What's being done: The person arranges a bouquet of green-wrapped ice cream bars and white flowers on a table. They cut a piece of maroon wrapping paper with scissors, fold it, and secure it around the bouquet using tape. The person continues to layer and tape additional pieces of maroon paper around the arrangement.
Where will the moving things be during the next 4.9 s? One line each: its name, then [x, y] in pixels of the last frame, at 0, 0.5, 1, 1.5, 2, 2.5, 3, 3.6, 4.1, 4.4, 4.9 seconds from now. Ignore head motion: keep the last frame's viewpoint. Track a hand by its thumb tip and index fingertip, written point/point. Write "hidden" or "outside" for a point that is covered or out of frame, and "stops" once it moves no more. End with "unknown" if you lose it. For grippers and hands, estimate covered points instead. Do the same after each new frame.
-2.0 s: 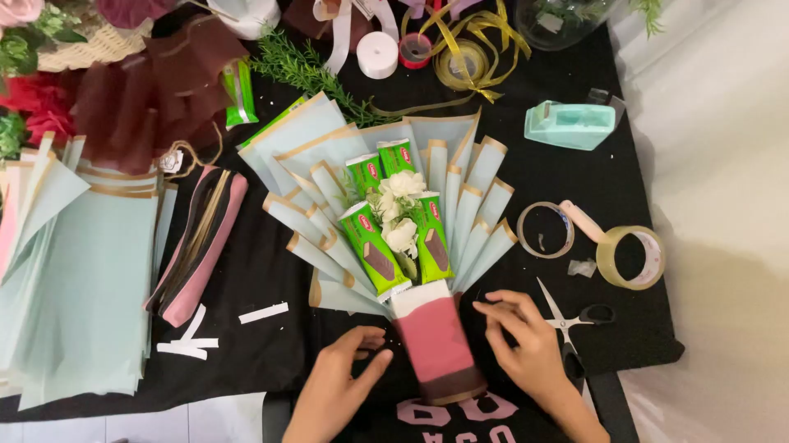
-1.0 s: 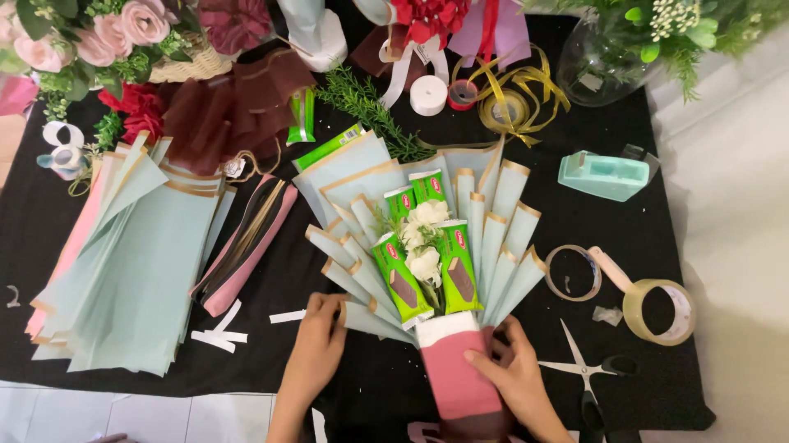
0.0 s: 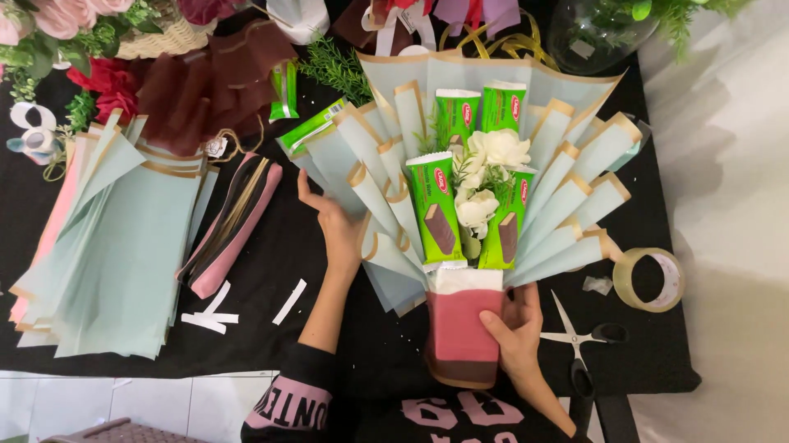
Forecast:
bouquet of green-wrapped bars and white flowers: [476, 219] [468, 216] [434, 220] stops
light blue gold-edged wrapping paper: [339, 182] [182, 227] [96, 237] outside stops
small curled maroon paper piece: hidden hidden hidden hidden [182, 76] [194, 86] [192, 104] [292, 259] [267, 272] stops
maroon gold-edged paper sheet: hidden hidden hidden hidden hidden hidden hidden hidden [206, 94] [197, 88] [192, 62]
left hand: [377, 196]/[304, 171] [194, 249]/[55, 239] [105, 250]/[58, 195] [201, 92]/[198, 94] [236, 105]/[204, 79] [181, 81]/[182, 83] [183, 115]/[192, 107] [262, 248]/[279, 245] [270, 140]/[261, 138] [238, 115]/[234, 107] [149, 56]/[111, 34]
right hand: [485, 310]/[514, 263] [486, 300]/[508, 260] [468, 296]/[481, 266] [532, 287]/[528, 284] [535, 303]/[540, 293] [516, 305]/[522, 297] [541, 308]/[526, 299] [535, 296]/[536, 278] [539, 288]/[537, 281] [560, 329]/[573, 305] [572, 283]/[576, 279]

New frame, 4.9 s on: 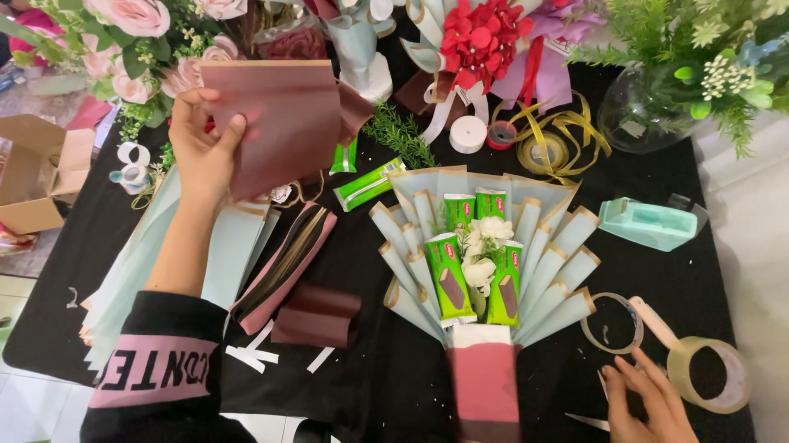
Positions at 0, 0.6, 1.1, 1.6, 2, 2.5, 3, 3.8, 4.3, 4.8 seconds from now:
small curled maroon paper piece: [316, 317] [316, 317] [316, 317] [305, 318] [278, 362] [340, 365] [332, 358] [336, 349] stops
maroon gold-edged paper sheet: [277, 126] [297, 221] [466, 374] [429, 378] [324, 352] stops
maroon gold-edged paper sheet: hidden hidden hidden hidden hidden [244, 170] [244, 170] [301, 155] [347, 161] [343, 128]
bunch of small maroon paper pieces: hidden hidden hidden hidden hidden hidden hidden [226, 141] [247, 133] [251, 128]
left hand: [242, 118]/[218, 101] [251, 234]/[223, 180] [409, 366]/[394, 305] [285, 331]/[299, 323] [226, 388]/[255, 351] [357, 400]/[340, 331] [336, 350]/[343, 315] [244, 308]/[254, 281] [291, 175]/[272, 140] [238, 143]/[240, 124]
right hand: [614, 362]/[618, 358] [557, 352]/[566, 346] [489, 381]/[497, 347] [450, 387]/[478, 313] [345, 373]/[377, 302] [447, 375]/[434, 321] [284, 176]/[286, 163] [295, 134]/[295, 143] [356, 136]/[341, 127] [365, 116]/[355, 96]

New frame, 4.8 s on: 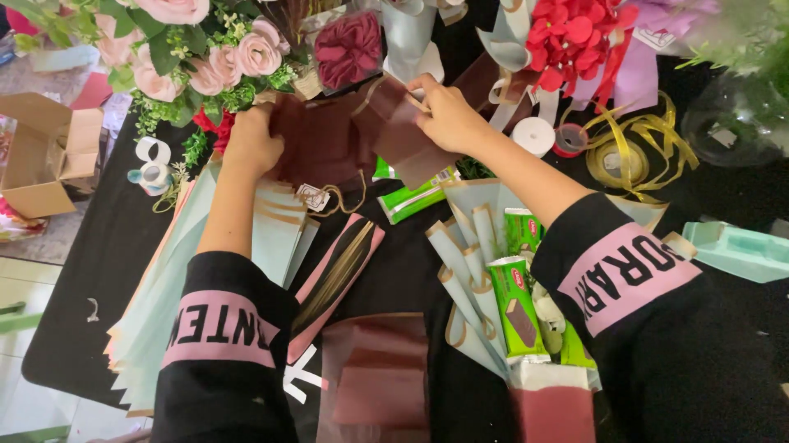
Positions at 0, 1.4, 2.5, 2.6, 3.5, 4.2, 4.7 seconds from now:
maroon gold-edged paper sheet: [407, 135] [435, 134] stops
stack of maroon wrapping sheets: [333, 135] [333, 135] [341, 148] [344, 147] [372, 111] [422, 353] [369, 385]
bunch of small maroon paper pieces: [286, 123] [289, 119] [289, 102] [291, 98] [273, 177] [305, 151] [305, 151]
left hand: [272, 139]/[274, 118] [259, 170]/[269, 115] [254, 137]/[270, 116] [259, 131]/[271, 116] [309, 125]/[311, 114] [379, 433]/[380, 417] [349, 402]/[305, 362]
right hand: [420, 115]/[409, 91] [356, 164]/[342, 159] [358, 152]/[354, 118] [361, 145]/[358, 124] [393, 95]/[394, 83] [478, 345]/[506, 340] [418, 428]/[438, 346]

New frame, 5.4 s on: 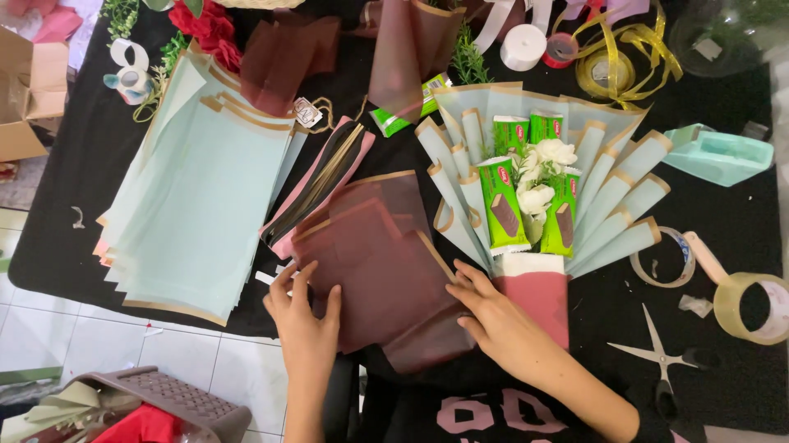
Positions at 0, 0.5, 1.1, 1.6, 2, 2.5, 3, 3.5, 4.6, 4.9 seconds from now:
stack of maroon wrapping sheets: [376, 277] [381, 275] [368, 246] stops
maroon gold-edged paper sheet: [376, 273] [381, 269] [370, 243] [387, 252] [443, 279] [527, 362] [541, 277] [537, 278] [579, 290] [588, 295]
black-handled scissors: [662, 359] [662, 359] [662, 359] [662, 359] [662, 359] [662, 359] [662, 359] [649, 364] [657, 381] [657, 382]
left hand: [335, 290]/[317, 265] [344, 260]/[325, 247] [343, 229]/[347, 221] [338, 275]/[336, 260] [369, 279]/[345, 227] [521, 370]/[524, 253] [533, 286]/[527, 267] [528, 299]/[517, 272] [558, 318]/[536, 246] [563, 323]/[539, 242]
right hand: [463, 320]/[448, 289] [464, 313]/[445, 288] [482, 328]/[429, 293] [487, 343]/[446, 270] [476, 299]/[468, 262] [589, 358]/[571, 327] [679, 377]/[693, 339] [672, 405]/[697, 373] outside/[666, 393] outside/[678, 393]

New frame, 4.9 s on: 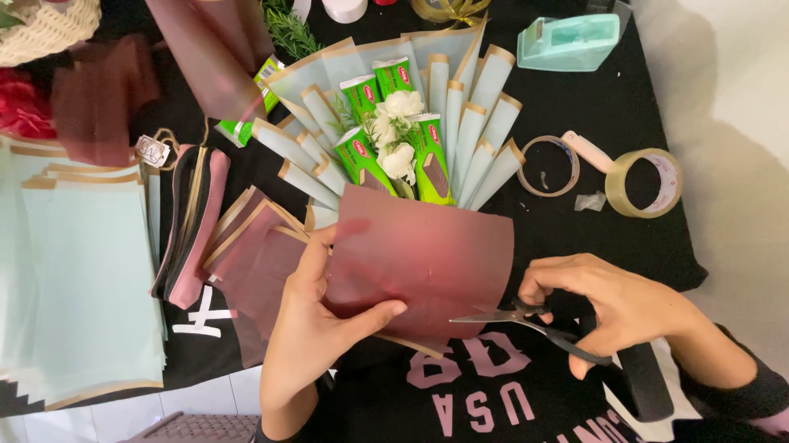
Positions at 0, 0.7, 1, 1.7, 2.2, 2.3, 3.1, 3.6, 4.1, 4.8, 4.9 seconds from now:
maroon gold-edged paper sheet: [422, 265] [430, 270] [437, 273] [440, 278] [449, 275] [449, 274] [450, 280] [446, 278] [450, 278] [443, 279] [447, 273]
black-handled scissors: [518, 316] [518, 323] [517, 324] [516, 317] [513, 319] [512, 319] [504, 314] [504, 314] [497, 316] stops
left hand: [402, 302]/[364, 228] [414, 314]/[374, 239] [415, 316]/[377, 239] [427, 325]/[398, 241] [437, 317]/[399, 221] [437, 320]/[399, 224] [451, 316]/[420, 217] [452, 322]/[420, 215] [458, 324]/[431, 209] [464, 325]/[426, 205] [461, 338]/[403, 210]
right hand: [571, 382]/[548, 314] [579, 388]/[556, 314] [565, 387]/[563, 312] [548, 370]/[553, 311] [548, 376]/[552, 306] [544, 374]/[556, 305] [542, 369]/[542, 306] [525, 363]/[537, 308] [530, 373]/[533, 311] [525, 368]/[528, 308] [531, 366]/[528, 311]

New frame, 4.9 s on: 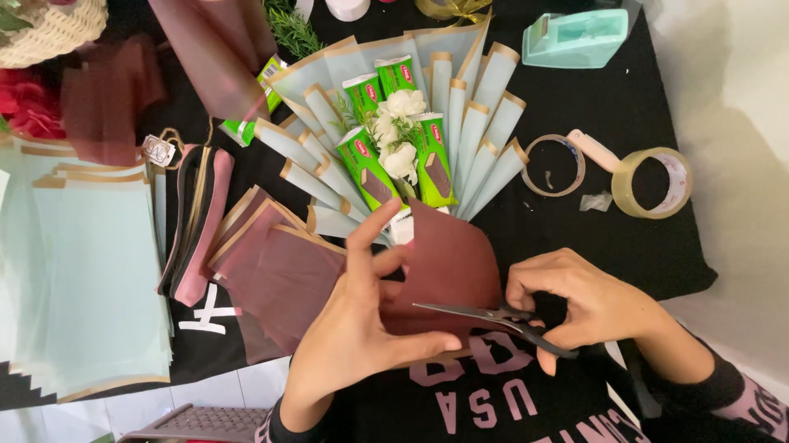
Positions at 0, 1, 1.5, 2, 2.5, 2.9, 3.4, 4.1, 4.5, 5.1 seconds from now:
maroon gold-edged paper sheet: [446, 277] [460, 300] [467, 316] [476, 325] [482, 332] [497, 336] [512, 331] [522, 335] [546, 239] [538, 230]
black-handled scissors: [497, 316] [499, 325] [501, 323] [502, 324] [503, 318] [525, 309] [551, 299] [557, 303] [617, 228] [613, 196]
left hand: [460, 342]/[402, 212] [455, 333]/[457, 297] [460, 311]/[466, 308] [473, 319]/[474, 309] [486, 316]/[487, 313] [515, 311]/[512, 312] [541, 306]/[538, 301] [556, 317]/[557, 307] [542, 215]/[570, 155] [504, 217]/[566, 113]
right hand: [532, 370]/[530, 313] [552, 382]/[533, 321] [559, 375]/[528, 320] [561, 372]/[522, 327] [553, 357]/[523, 324] [584, 353]/[492, 320] [605, 338]/[510, 301] [614, 337]/[537, 325] [610, 256]/[614, 246] [644, 218]/[647, 216]

